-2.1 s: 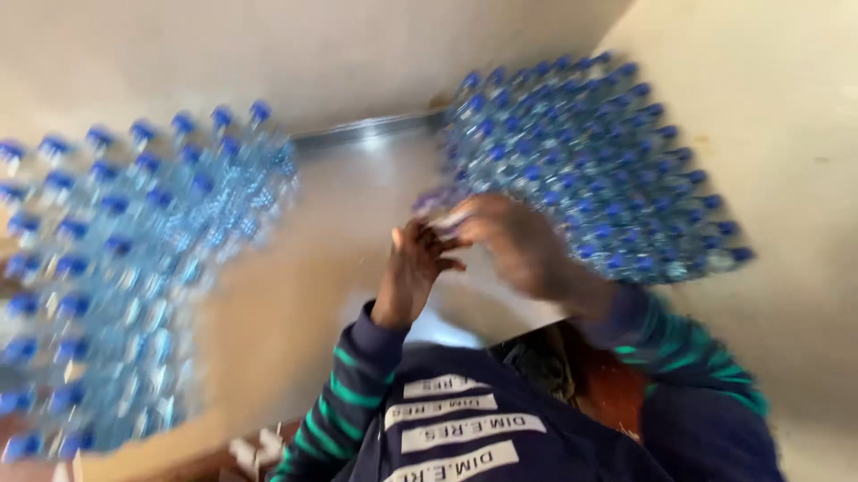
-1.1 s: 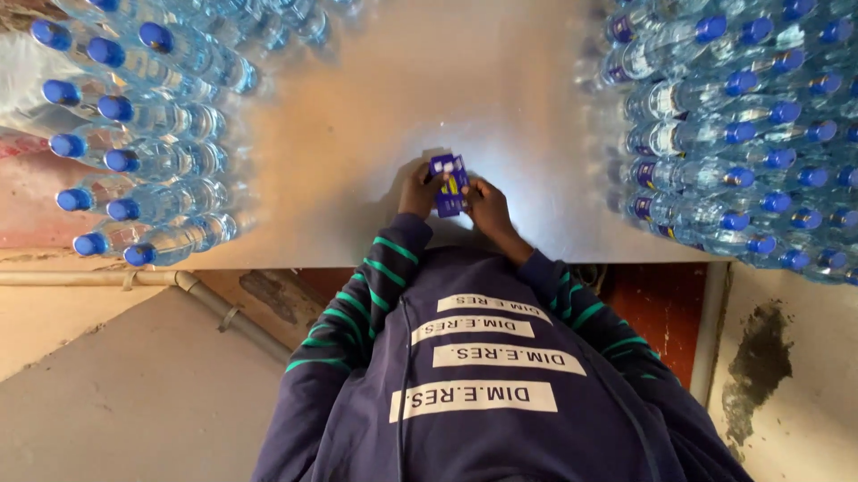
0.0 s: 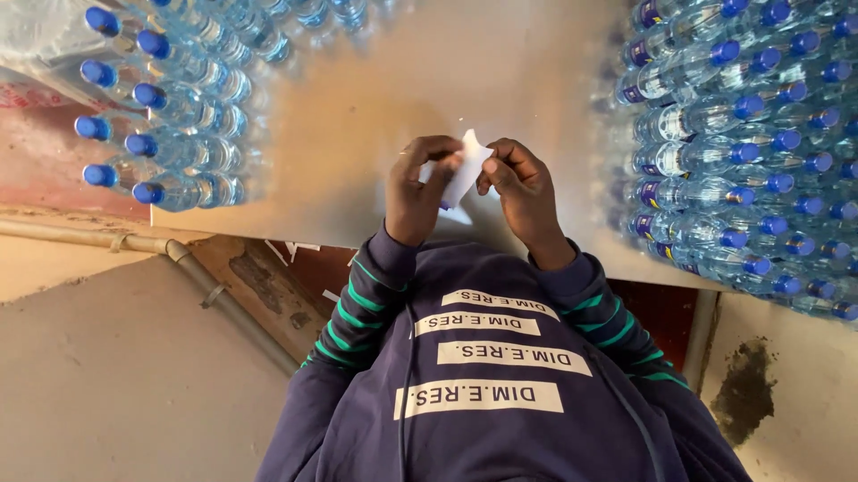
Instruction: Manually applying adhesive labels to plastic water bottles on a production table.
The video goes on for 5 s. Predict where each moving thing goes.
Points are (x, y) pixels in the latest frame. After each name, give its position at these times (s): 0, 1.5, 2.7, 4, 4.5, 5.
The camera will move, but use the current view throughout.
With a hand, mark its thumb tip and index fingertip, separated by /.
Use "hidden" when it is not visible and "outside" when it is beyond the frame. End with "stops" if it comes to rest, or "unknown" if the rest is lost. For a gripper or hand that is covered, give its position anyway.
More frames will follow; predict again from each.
purple adhesive label: (464, 167) (389, 210) (397, 204) (390, 200) (383, 200) (376, 195)
blue-capped water bottle: (190, 191) (190, 191) (281, 193) (344, 141) (338, 136) (332, 135)
left hand: (458, 157)/(457, 146) (328, 208)/(336, 204) (314, 186)/(301, 188) (383, 200)/(378, 208) (371, 204)/(368, 211) (360, 205)/(359, 208)
right hand: (486, 165)/(479, 167) (416, 201)/(409, 195) (411, 184)/(410, 174) (399, 179)/(399, 181) (387, 174)/(384, 179) (386, 162)/(386, 181)

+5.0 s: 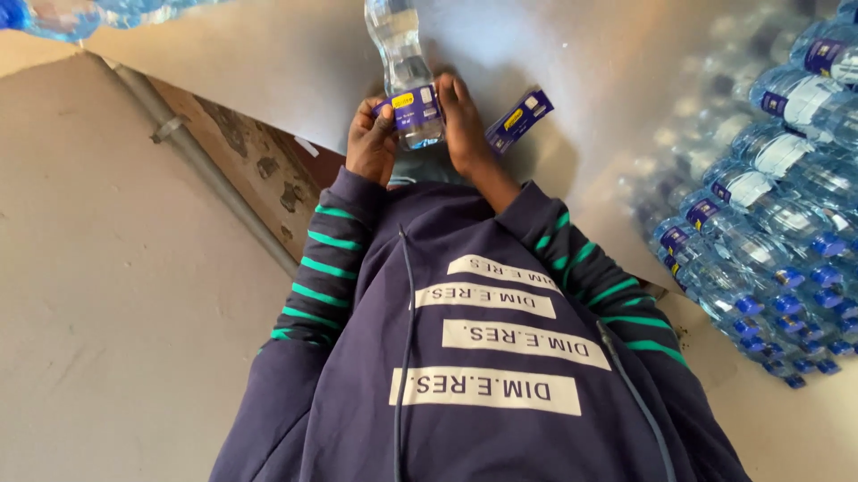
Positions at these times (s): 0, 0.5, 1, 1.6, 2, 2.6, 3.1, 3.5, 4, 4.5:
purple adhesive label: (413, 107) (429, 88) (494, 148) hidden hidden hidden hidden hidden hidden hidden
purple adhesive label: hidden hidden hidden hidden hidden (519, 118) (519, 155) (510, 153) (530, 129) (492, 191)
blue-capped water bottle: (404, 64) (420, 59) (559, 116) (745, 188) (777, 158) (792, 189) stops
left hand: (388, 109)/(383, 108) (382, 72)/(413, 62) (506, 171)/(490, 68) (475, 144)/(495, 77) (450, 124)/(451, 60) (456, 124)/(450, 62) (525, 139)/(539, 135) (519, 133)/(496, 113) (394, 106)/(389, 112) (495, 167)/(495, 163)
right hand: (445, 79)/(431, 93) (447, 79)/(429, 97) (531, 137)/(520, 89) (710, 152)/(697, 183) (720, 136)/(744, 148) (534, 95)/(543, 99) (545, 147)/(535, 148) (542, 159)/(536, 165) (553, 145)/(553, 146) (514, 220)/(494, 168)

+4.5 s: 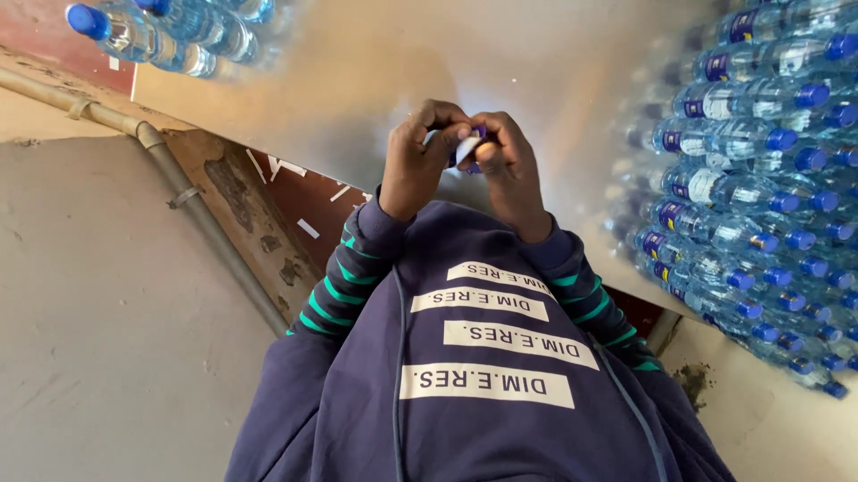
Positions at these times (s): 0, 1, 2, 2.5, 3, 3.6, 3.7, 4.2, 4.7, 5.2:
purple adhesive label: (466, 145) (317, 168) (424, 130) (403, 123) (404, 121) (404, 122) (401, 122) (394, 115) (414, 100) (449, 104)
blue-capped water bottle: (204, 24) hidden (381, 100) (397, 84) (397, 81) (398, 78) (396, 79) (387, 67) (400, 58) (434, 39)
left hand: (467, 127)/(467, 123) (348, 158)/(337, 147) (399, 120)/(381, 129) (404, 158)/(391, 163) (404, 167)/(387, 180) (403, 165)/(394, 172) (396, 162)/(393, 163) (386, 160)/(384, 165) (396, 143)/(387, 143) (434, 127)/(441, 105)
right hand: (485, 151)/(466, 129) (382, 149)/(369, 147) (456, 145)/(449, 148) (432, 150)/(434, 157) (429, 146)/(433, 155) (425, 147)/(430, 153) (422, 150)/(429, 146) (420, 133)/(422, 147) (427, 129)/(415, 142) (454, 137)/(426, 141)

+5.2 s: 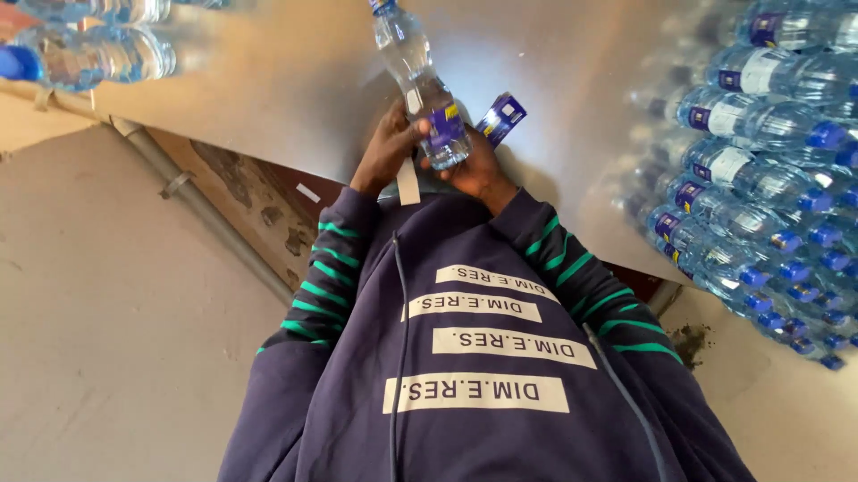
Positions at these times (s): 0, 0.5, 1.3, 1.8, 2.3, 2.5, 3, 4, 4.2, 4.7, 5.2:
purple adhesive label: (444, 126) (556, 201) (712, 196) (712, 196) (712, 196) (712, 196) (712, 196) hidden hidden hidden hidden
purple adhesive label: hidden hidden hidden (503, 119) (487, 164) (469, 147) (469, 146) (453, 177) (439, 142) (394, 89) (457, 113)
blue-capped water bottle: (420, 80) (670, 175) (731, 173) (770, 173) (770, 173) (770, 173) (770, 173) hidden hidden hidden hidden
blue-capped water bottle: hidden hidden hidden outside outside hidden hidden hidden hidden hidden (220, 3)
left hand: (429, 124)/(436, 88) (508, 199)/(533, 119) (435, 131)/(429, 107) (438, 133)/(433, 115) (493, 143)/(495, 149) (467, 124)/(465, 117) (425, 125)/(419, 126) (457, 177)/(454, 167) (347, 139)/(349, 129) (427, 141)/(398, 104) outside
right hand: (454, 115)/(422, 120) (534, 150)/(553, 131) (645, 148)/(663, 159) (515, 106)/(525, 105) (503, 158)/(497, 151) (493, 162)/(489, 140) (490, 151)/(487, 155) (460, 186)/(449, 164) (476, 132)/(458, 126) (425, 107)/(439, 94) (494, 106)/(493, 98)

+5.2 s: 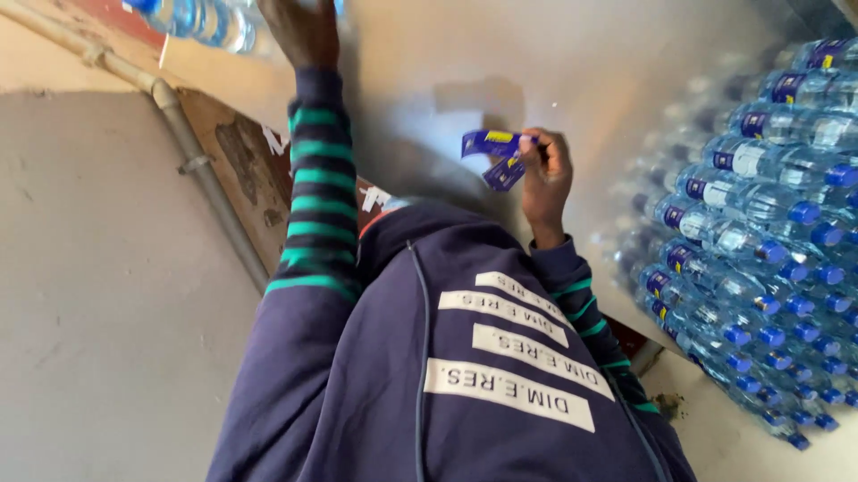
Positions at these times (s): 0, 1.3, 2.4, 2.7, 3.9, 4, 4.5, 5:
purple adhesive label: (493, 142) (452, 132) (447, 131) (463, 130) (625, 239) (640, 242) (658, 250) (658, 250)
blue-capped water bottle: (319, 11) (448, 100) (446, 101) (457, 103) (659, 261) (674, 266) (698, 271) (698, 271)
left hand: outside (434, 162)/(424, 169) (414, 155)/(408, 161) (437, 146)/(423, 146) (506, 205)/(538, 172) (504, 210)/(531, 177) (486, 174)/(489, 143) (489, 166)/(491, 145)
right hand: (527, 141)/(526, 136) (466, 156)/(464, 157) (465, 143)/(447, 143) (468, 146)/(435, 151) (633, 245)/(660, 262) (649, 248)/(674, 266) (545, 199)/(559, 196) (547, 160)/(551, 151)

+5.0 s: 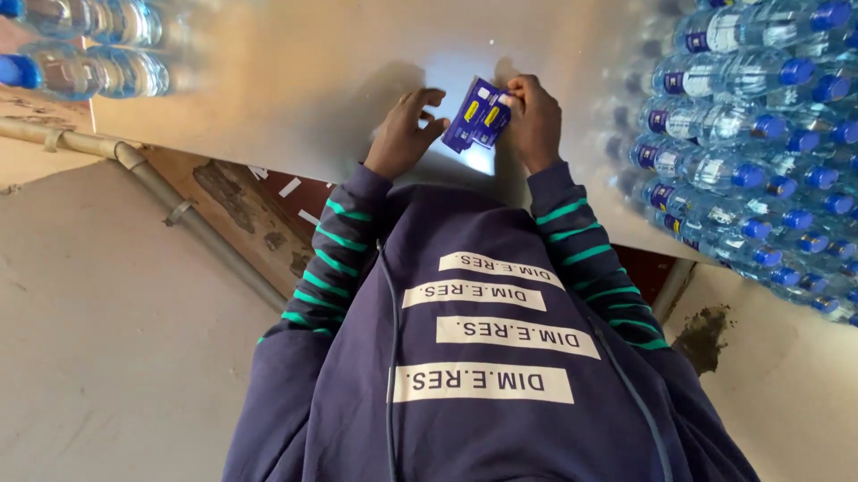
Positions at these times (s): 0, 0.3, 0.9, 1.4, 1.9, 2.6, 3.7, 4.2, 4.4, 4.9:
purple adhesive label: (492, 116) (486, 128) (474, 104) (483, 102) (459, 108) (346, 83) (405, 158) (403, 151) stops
blue-capped water bottle: (86, 72) (86, 72) (86, 72) (86, 72) (86, 72) hidden (367, 96) (376, 100) stops
left hand: (445, 121)/(442, 98) (493, 110)/(485, 129) (495, 112)/(481, 89) (385, 81)/(374, 57) (446, 98)/(450, 93) (385, 126)/(335, 92) (392, 103)/(368, 113) (392, 153)/(383, 157) stops
right hand: (508, 96)/(510, 86) (497, 122)/(496, 119) (486, 108)/(487, 110) (505, 105)/(496, 104) (492, 104)/(480, 107) (378, 97)/(386, 81) (413, 142)/(411, 138) (412, 133)/(415, 130) stops

